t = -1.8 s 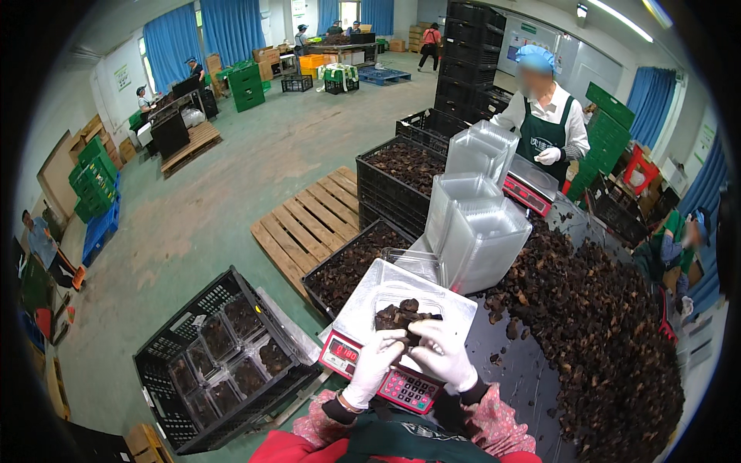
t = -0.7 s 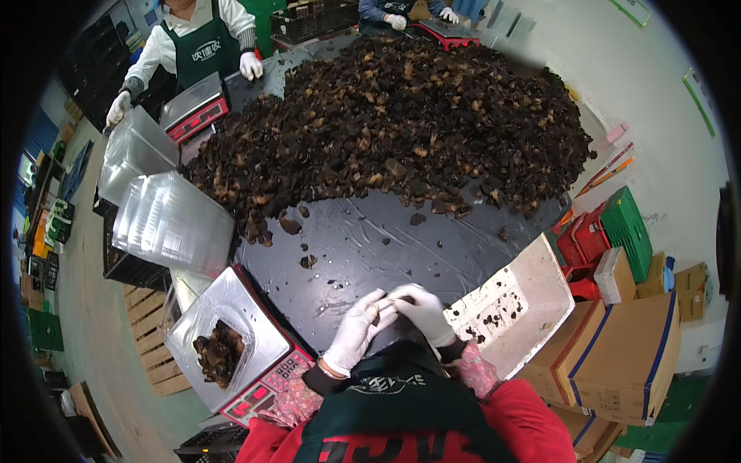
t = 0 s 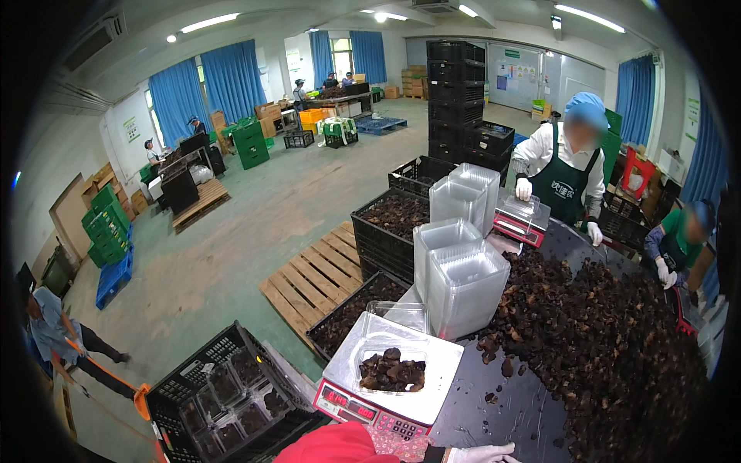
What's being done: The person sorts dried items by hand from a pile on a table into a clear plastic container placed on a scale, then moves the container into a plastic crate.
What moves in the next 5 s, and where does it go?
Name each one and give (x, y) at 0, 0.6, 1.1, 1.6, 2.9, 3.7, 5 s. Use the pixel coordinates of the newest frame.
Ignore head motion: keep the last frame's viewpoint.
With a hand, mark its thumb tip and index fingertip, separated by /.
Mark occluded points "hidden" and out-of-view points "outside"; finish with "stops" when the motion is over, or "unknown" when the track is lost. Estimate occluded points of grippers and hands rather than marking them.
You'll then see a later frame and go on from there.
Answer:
left hand: (500, 458)/(508, 448) (500, 408)/(495, 387) (493, 414)/(494, 394) (495, 421)/(505, 417) (501, 432)/(507, 432) (486, 438)/(499, 436) (482, 444)/(495, 439)
right hand: outside/(508, 456) outside (549, 423)/(553, 419) (553, 434)/(558, 428) outside outside (561, 442)/(567, 437)

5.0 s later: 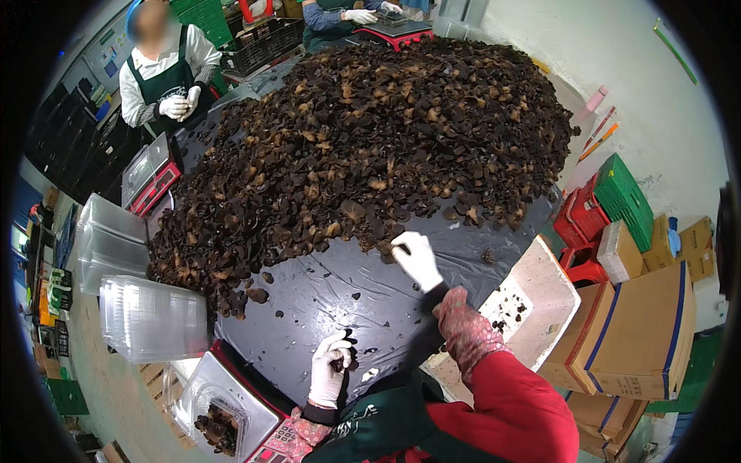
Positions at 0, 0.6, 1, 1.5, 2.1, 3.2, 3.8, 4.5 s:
handful of dark dried pieces: (343, 360) (331, 362) (333, 367) (322, 354) (310, 317) (321, 316) (324, 331) (314, 379)
small bunch of dark dried pieces: hidden (376, 325) (376, 325) (376, 325) (377, 324) (374, 274) (367, 276) (385, 308)
left hand: (337, 354)/(340, 335) (324, 346)/(332, 335) (316, 347)/(338, 345) (315, 336)/(320, 331) (308, 326)/(307, 316) (321, 312)/(317, 306) (309, 323)/(313, 321) (308, 371)/(310, 363)
right hand: (393, 253)/(392, 244) (385, 257)/(389, 248) (337, 338)/(334, 331) (385, 268)/(382, 260) (375, 329)/(377, 314) (361, 282)/(360, 269) (361, 282)/(359, 271) (371, 307)/(372, 301)

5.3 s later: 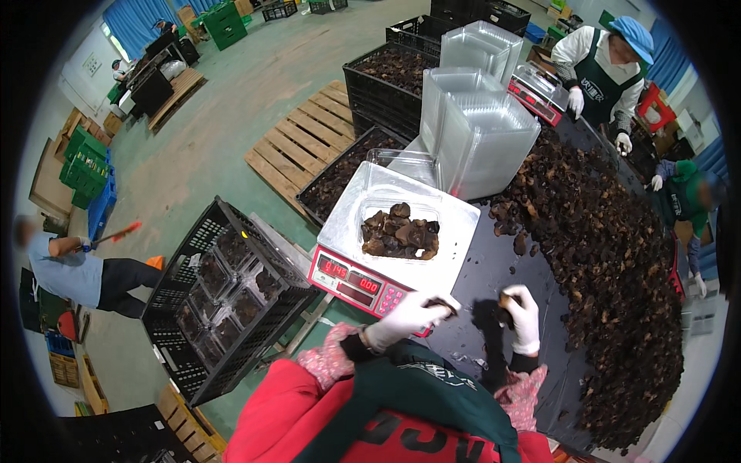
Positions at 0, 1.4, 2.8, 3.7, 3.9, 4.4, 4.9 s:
handful of dark dried pieces: (441, 307) (414, 221) hidden hidden hidden hidden hidden
small bunch of dark dried pieces: (507, 310) (493, 289) (482, 336) hidden hidden hidden hidden
left hand: (445, 309)/(453, 304) (409, 241)/(411, 203) (457, 350)/(463, 338) (347, 263)/(350, 247) (369, 253)/(357, 231) (360, 257)/(360, 239) (339, 249)/(355, 256)
right hand: (505, 299)/(505, 296) (496, 274)/(488, 272) (494, 317)/(477, 316) (520, 293)/(527, 284) (519, 285)/(533, 277) (436, 202)/(446, 189) (428, 260)/(436, 256)

